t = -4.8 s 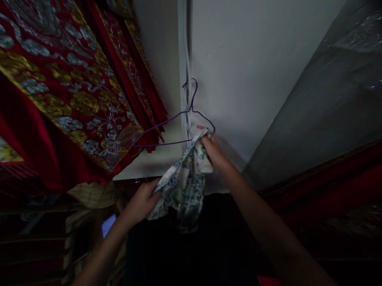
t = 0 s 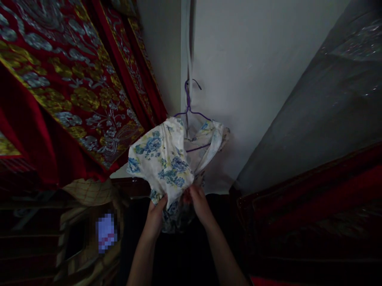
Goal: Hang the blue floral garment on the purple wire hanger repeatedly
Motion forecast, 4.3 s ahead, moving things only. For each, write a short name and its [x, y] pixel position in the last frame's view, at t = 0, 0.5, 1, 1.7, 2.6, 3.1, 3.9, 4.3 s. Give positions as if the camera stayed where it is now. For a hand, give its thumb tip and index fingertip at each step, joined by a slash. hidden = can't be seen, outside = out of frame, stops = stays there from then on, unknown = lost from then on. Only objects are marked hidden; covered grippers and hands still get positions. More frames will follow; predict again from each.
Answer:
blue floral garment: [172, 165] [181, 162] [186, 161] [183, 162] [188, 178] [196, 212] [182, 186] [189, 179]
left hand: [167, 192]/[165, 185] [182, 200]/[182, 193] [195, 196]/[197, 200] [163, 125]/[164, 128] [157, 180]/[160, 187] [191, 190]/[198, 191] [163, 191]/[157, 193] [154, 159]/[154, 153]

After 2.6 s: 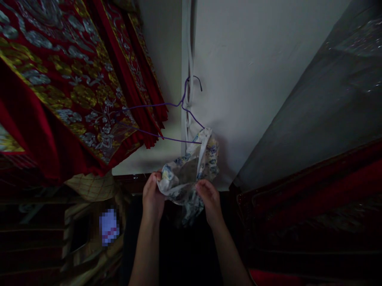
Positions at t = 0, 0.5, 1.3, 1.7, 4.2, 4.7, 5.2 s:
blue floral garment: [188, 175] [195, 208] [182, 182] [188, 175] [189, 164] [194, 157] [176, 169]
purple wire hanger: [172, 119] [172, 119] [172, 119] [172, 119] [187, 112] [182, 103] [165, 131]
left hand: [158, 176]/[161, 183] [191, 186]/[198, 188] [164, 187]/[157, 189] [155, 156]/[155, 150] [146, 180]/[146, 194] [154, 171]/[154, 162] unknown
right hand: [195, 185]/[195, 189] [196, 194]/[194, 184] [205, 155]/[205, 152] [217, 155]/[219, 153] [255, 120]/[252, 131] [255, 108]/[248, 125] [187, 190]/[182, 179]

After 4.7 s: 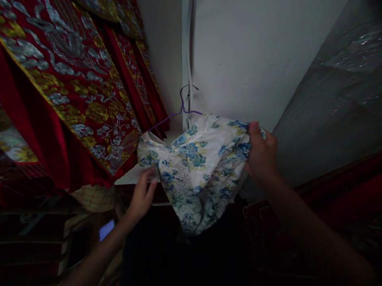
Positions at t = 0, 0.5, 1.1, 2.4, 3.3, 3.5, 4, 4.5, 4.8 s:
blue floral garment: [196, 167] [178, 179] [159, 226] [181, 188] [179, 177] [177, 175] [183, 173] [193, 170] [191, 167]
purple wire hanger: [183, 116] [167, 142] [135, 196] [205, 147] [197, 130] stops
right hand: [252, 120]/[247, 136] [188, 201]/[183, 189] [197, 173]/[196, 146] [224, 175]/[231, 159] [203, 195]/[200, 195] [194, 201]/[192, 207] [199, 205]/[200, 218] [200, 194]/[200, 207] [209, 137]/[209, 148]

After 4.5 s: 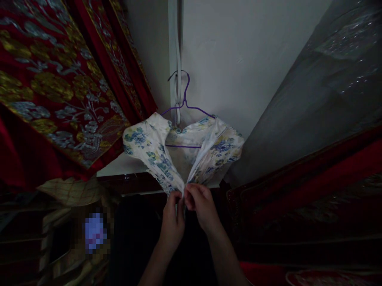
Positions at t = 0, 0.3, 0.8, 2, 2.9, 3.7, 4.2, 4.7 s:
blue floral garment: [180, 159] [177, 156] [187, 158] [178, 178] [187, 209] [169, 181] [177, 176] [171, 178]
left hand: [181, 200]/[185, 200] [190, 192]/[194, 195] [184, 157]/[182, 145] [135, 175]/[140, 175] [167, 177]/[179, 193] [140, 176]/[133, 186] unknown
right hand: [186, 182]/[186, 195] [197, 123]/[197, 135] [194, 136]/[193, 149] [170, 189]/[174, 199] [180, 169]/[175, 193] [194, 146]/[188, 132] [209, 145]/[205, 147] [208, 161]/[196, 156]

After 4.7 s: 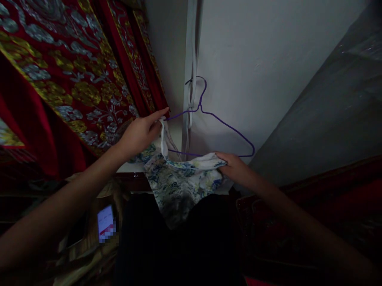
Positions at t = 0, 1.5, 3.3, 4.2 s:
blue floral garment: [180, 181] [207, 157] [193, 163] [189, 172]
purple wire hanger: [202, 129] [224, 94] [189, 118] [190, 119]
left hand: [158, 125]/[164, 116] [154, 118]/[157, 111] [191, 191]/[191, 197] [183, 151]/[177, 143]
right hand: [219, 166]/[206, 160] [291, 136]/[275, 144] [253, 133]/[247, 135] [204, 202]/[210, 210]

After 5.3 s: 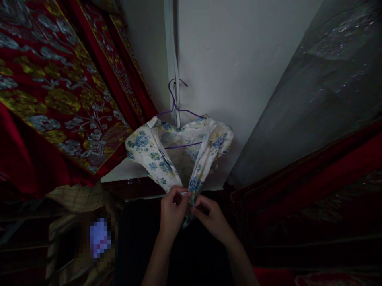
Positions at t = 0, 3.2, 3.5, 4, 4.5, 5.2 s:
blue floral garment: [178, 160] [159, 186] [159, 195] [183, 218] [186, 222] [171, 180]
left hand: [188, 192]/[188, 194] [125, 157]/[126, 160] [144, 198]/[147, 202] [159, 189]/[168, 180] [176, 214]/[172, 217] [143, 178]/[141, 186]
right hand: [190, 208]/[197, 213] [190, 188]/[188, 189] [180, 188]/[173, 190] [180, 190]/[175, 199] [193, 218]/[193, 216] [205, 143]/[199, 143]

